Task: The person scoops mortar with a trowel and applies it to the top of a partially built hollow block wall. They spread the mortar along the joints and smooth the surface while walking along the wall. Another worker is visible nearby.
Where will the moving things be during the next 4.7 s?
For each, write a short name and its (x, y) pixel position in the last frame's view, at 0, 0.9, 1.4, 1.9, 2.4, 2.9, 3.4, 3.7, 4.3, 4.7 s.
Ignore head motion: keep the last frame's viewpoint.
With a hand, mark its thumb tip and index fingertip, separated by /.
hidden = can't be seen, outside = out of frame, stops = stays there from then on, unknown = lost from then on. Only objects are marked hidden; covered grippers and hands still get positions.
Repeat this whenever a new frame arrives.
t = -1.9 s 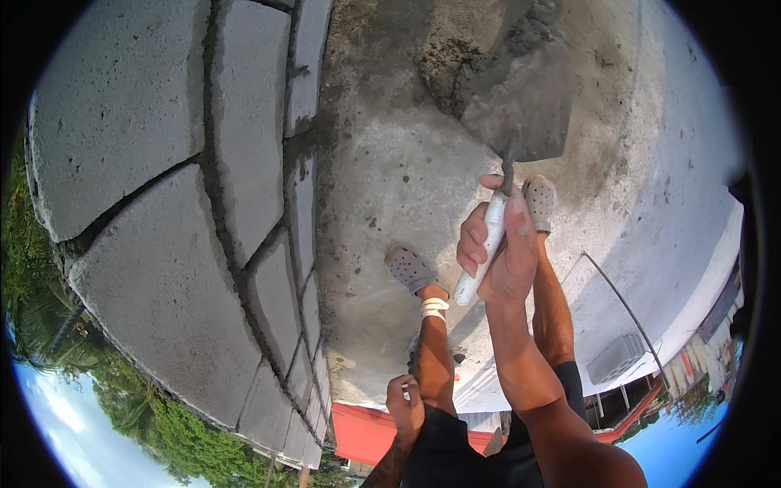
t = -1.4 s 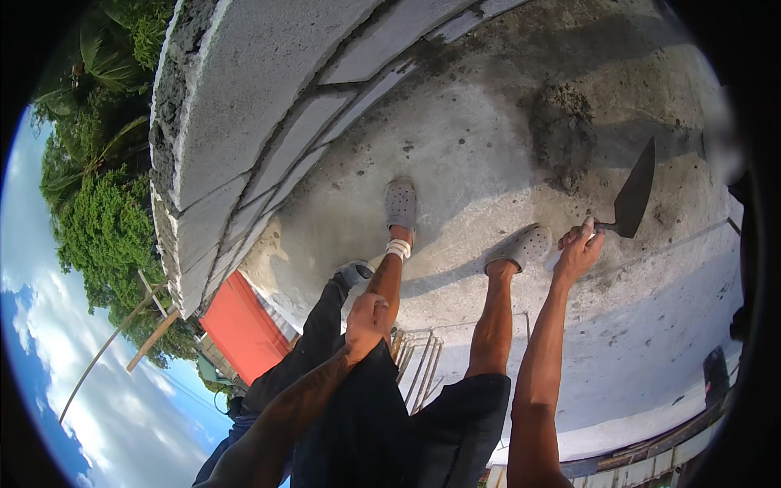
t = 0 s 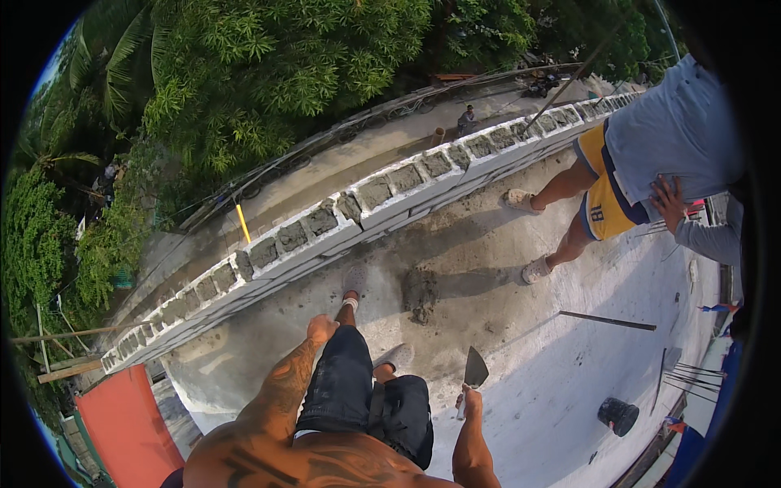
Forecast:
white-handled masonry trowel: (475, 376) (451, 306) (446, 258) (421, 224) (414, 215) (367, 212) (468, 325) (445, 368) (398, 416) (330, 442)
left hand: (338, 324)/(331, 324) (315, 293)/(308, 298) (319, 283)/(313, 289) (312, 295)/(311, 303) (306, 284)/(309, 295) (302, 287)/(300, 296) (326, 270)/(321, 274) (299, 276)/(296, 280) (397, 302)/(393, 299) (376, 297)/(365, 294)
right hand: (462, 385)/(460, 390) (447, 329)/(455, 335) (462, 287)/(448, 297) (434, 256)/(432, 262) (419, 253)/(424, 252) (389, 255)/(388, 270) (462, 347)/(454, 356) (431, 382)/(416, 394) (384, 422)/(371, 427) (317, 443)/(310, 443)

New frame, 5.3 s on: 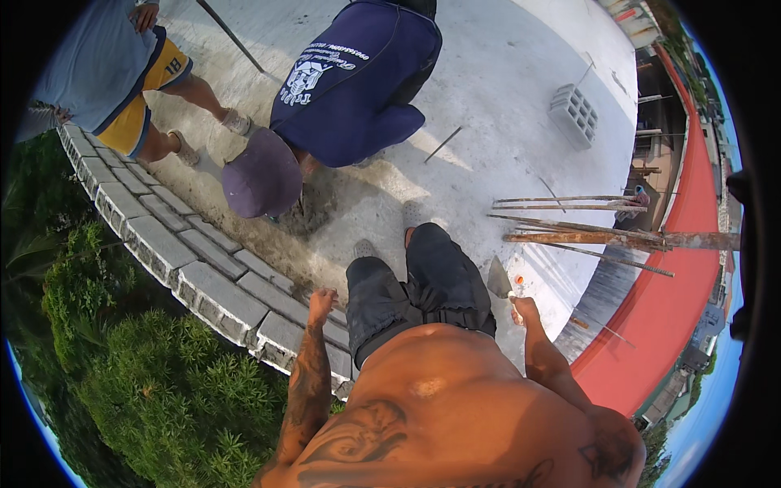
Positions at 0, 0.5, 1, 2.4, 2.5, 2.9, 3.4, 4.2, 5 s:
white-handled masonry trowel: (500, 285) (513, 234) (524, 212) (439, 58) (433, 61) (444, 72) (403, 87) (394, 118) (349, 140)
left hand: (333, 290)/(335, 293) (341, 280)/(343, 282) (399, 228)/(394, 237) (445, 206)/(449, 208) (453, 205)/(454, 210) (470, 227)/(472, 230) (454, 253)/(454, 255) (466, 267)/(471, 264) (472, 261)/(478, 258)
right hand: (511, 297)/(512, 305) (518, 251)/(519, 263) (525, 219)/(525, 228) (447, 54)/(456, 56) (442, 54)/(450, 56) (446, 61)/(454, 62) (417, 73)/(425, 75) (403, 101)/(415, 98) (364, 119)/(374, 117)

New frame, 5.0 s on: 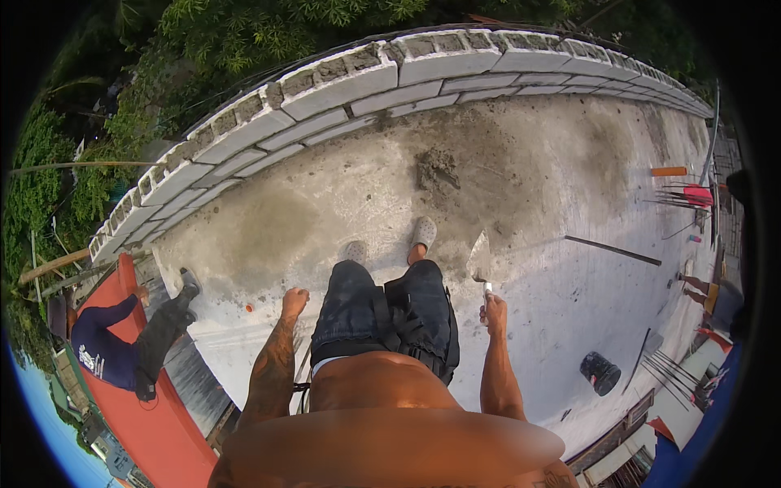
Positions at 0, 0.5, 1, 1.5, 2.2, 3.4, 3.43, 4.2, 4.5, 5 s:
white-handled masonry trowel: (481, 267) (466, 210) (459, 216) (457, 196) (333, 171) (279, 187) (280, 185) (256, 176) (251, 222) (248, 188)
left hand: (307, 291)/(306, 297) (370, 261)/(369, 266) (381, 269)/(379, 272) (395, 271)/(393, 273) (352, 254)/(354, 258) (332, 212)/(331, 213) (331, 211)/(330, 212) (329, 206)/(328, 209) stops
right hand: (488, 292)/(482, 299) (465, 221)/(458, 229) (461, 228)/(459, 238) (459, 210)/(463, 218) (358, 173)/(356, 163) (289, 178)/(289, 170) (291, 178)/(290, 169) (274, 179)/(274, 171) (263, 203)/(262, 200) (258, 183)/(259, 177)

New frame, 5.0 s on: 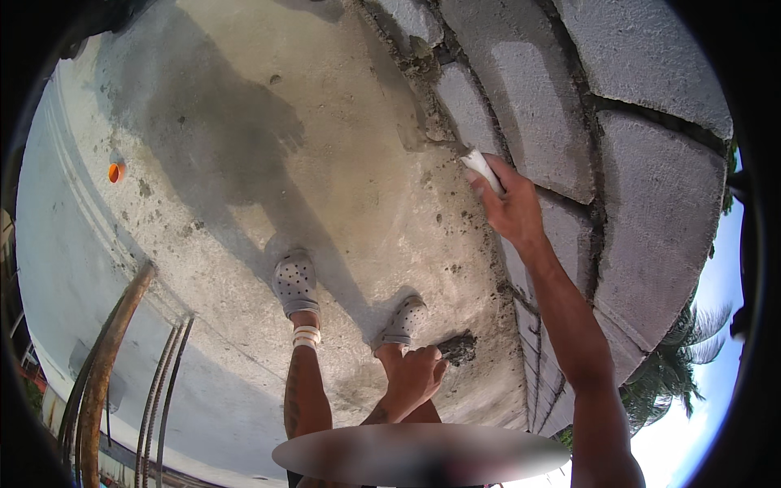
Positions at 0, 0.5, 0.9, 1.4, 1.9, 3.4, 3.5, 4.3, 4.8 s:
white-handled masonry trowel: (439, 124) (426, 93) (411, 130) (431, 100) (406, 95) (426, 160) (427, 148) (473, 121) (399, 92)
left hand: (447, 366)/(436, 360) (438, 359)/(426, 355) (442, 359)/(432, 354) (442, 355)/(431, 351) (439, 355)/(429, 351) (437, 350)/(425, 345) (437, 349)/(426, 345) (437, 348)/(427, 345) (435, 342)/(426, 339)
right hand: (470, 175)/(476, 164) (441, 140)/(453, 134) (441, 192)/(450, 177) (449, 140)/(459, 142) (425, 131)/(436, 127) (461, 222)/(465, 220) (457, 214)/(462, 212) (458, 162)/(454, 168) (386, 137)/(396, 135)

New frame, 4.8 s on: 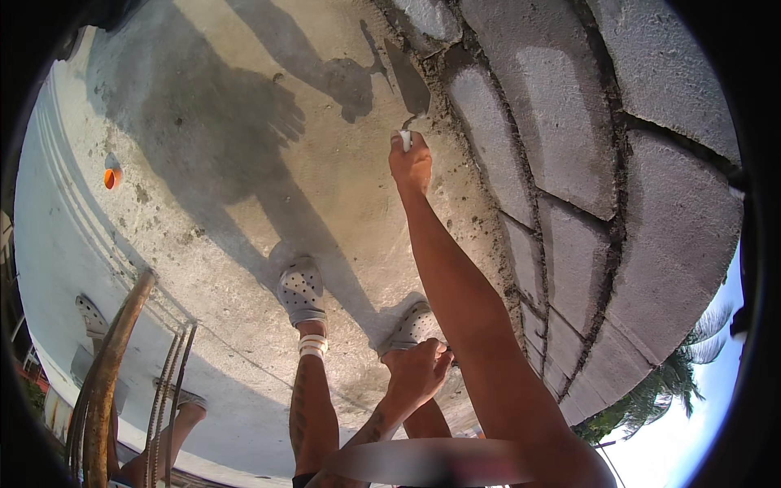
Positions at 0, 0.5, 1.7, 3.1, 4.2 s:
white-handled masonry trowel: (411, 93) (446, 114) (433, 149) (480, 423) (433, 484)
left hand: (448, 355)/(438, 351) (450, 353)/(440, 350) (430, 361)/(421, 357) (398, 408)/(385, 406) (496, 485)/(489, 482)
right hand: (397, 140)/(407, 138) (436, 157)/(447, 156) (438, 204)/(441, 197) (457, 435)/(446, 433) outside

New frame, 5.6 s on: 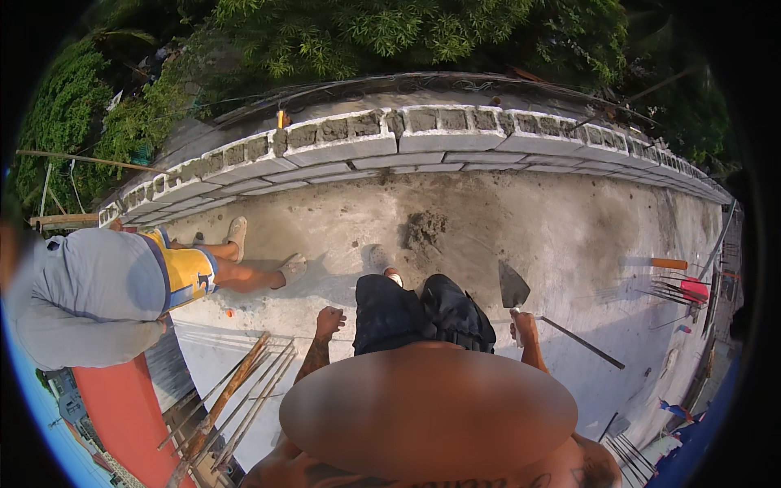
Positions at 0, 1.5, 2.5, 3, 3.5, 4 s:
white-handled masonry trowel: (514, 293) (533, 193) (527, 183) (533, 189) (531, 202) (506, 206)
left hand: (342, 308)/(342, 313) (397, 285)/(399, 296) (400, 286)/(399, 291) (345, 230)/(342, 238) (274, 145)/(273, 142) (283, 151)/(280, 145)
right hand: (512, 310)/(513, 319) (535, 209)/(540, 217) (531, 195)/(534, 203) (541, 203)/(544, 213) (531, 220)/(533, 231) (509, 222)/(513, 233)

